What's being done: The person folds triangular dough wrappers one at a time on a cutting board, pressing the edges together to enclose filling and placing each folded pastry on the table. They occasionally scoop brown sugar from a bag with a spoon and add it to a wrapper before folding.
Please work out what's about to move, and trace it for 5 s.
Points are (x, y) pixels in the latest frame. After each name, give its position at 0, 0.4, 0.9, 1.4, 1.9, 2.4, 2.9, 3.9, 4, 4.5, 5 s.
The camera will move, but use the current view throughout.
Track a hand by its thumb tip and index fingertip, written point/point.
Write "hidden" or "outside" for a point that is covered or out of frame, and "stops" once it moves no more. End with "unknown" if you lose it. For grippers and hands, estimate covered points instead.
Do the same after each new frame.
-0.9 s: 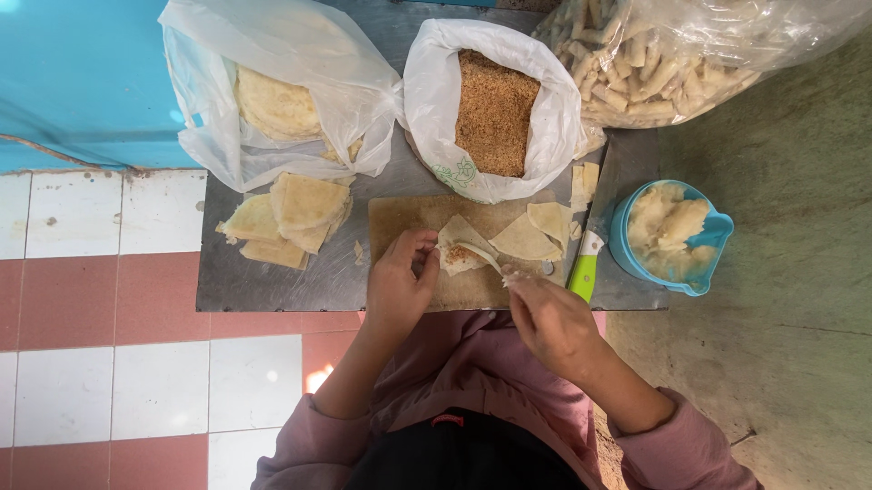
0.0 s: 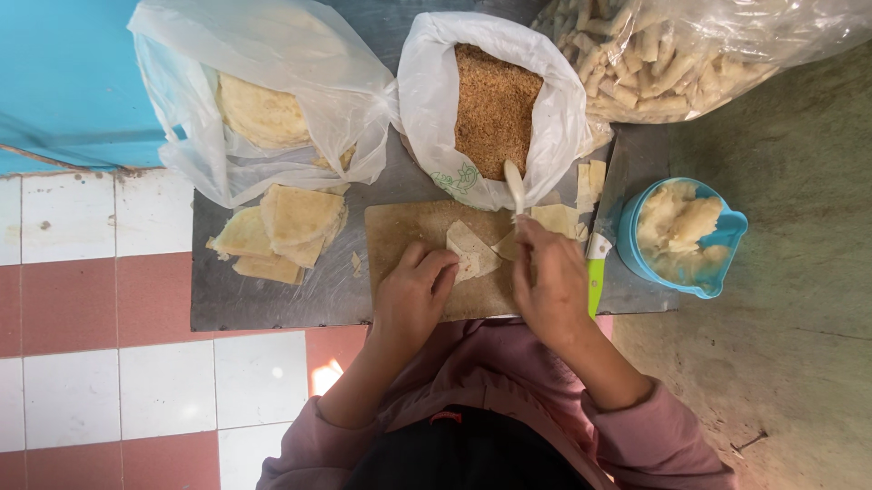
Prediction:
white plastic spoon: (516, 191) (508, 188) (501, 180) stops
triangular dough wrapper with filling: (470, 253) (471, 254) (466, 252) (463, 253) (462, 253) (464, 250) (462, 249) (456, 245) (457, 248) (454, 246) (459, 240)
left hand: (454, 269)/(452, 260) (455, 270)/(453, 261) (457, 275)/(464, 261) (458, 271)/(459, 251) (453, 292)/(455, 264) (458, 262)/(449, 255) (451, 264)/(448, 258) (451, 256)/(441, 251) (451, 255)/(439, 251) (450, 255)/(451, 228) (441, 253)/(453, 230)
right hand: (523, 241)/(526, 214) (521, 232)/(530, 189) (492, 267)/(507, 219) (474, 273)/(480, 220) (477, 280)/(472, 262) (476, 267)/(476, 260) (473, 273)/(472, 261) (466, 263)/(466, 246) (464, 262)/(464, 236) (463, 261)/(461, 237) (469, 253)/(467, 228)

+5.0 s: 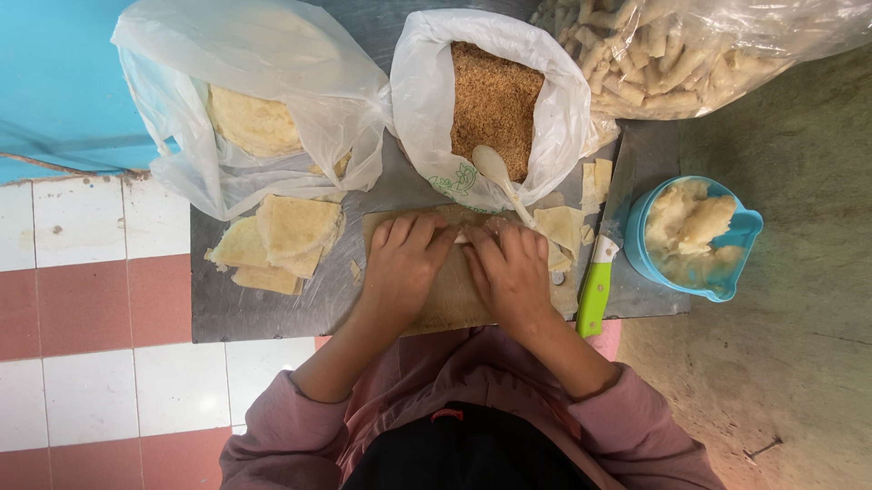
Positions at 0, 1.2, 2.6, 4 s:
pale dough wrapper: hidden hidden (380, 238) (463, 278)
left hand: (442, 252)/(454, 228) (348, 229)/(337, 210) (369, 242)/(380, 241) (441, 269)/(447, 260)
right hand: (471, 250)/(469, 226) outside (406, 217)/(401, 222) (481, 296)/(483, 267)

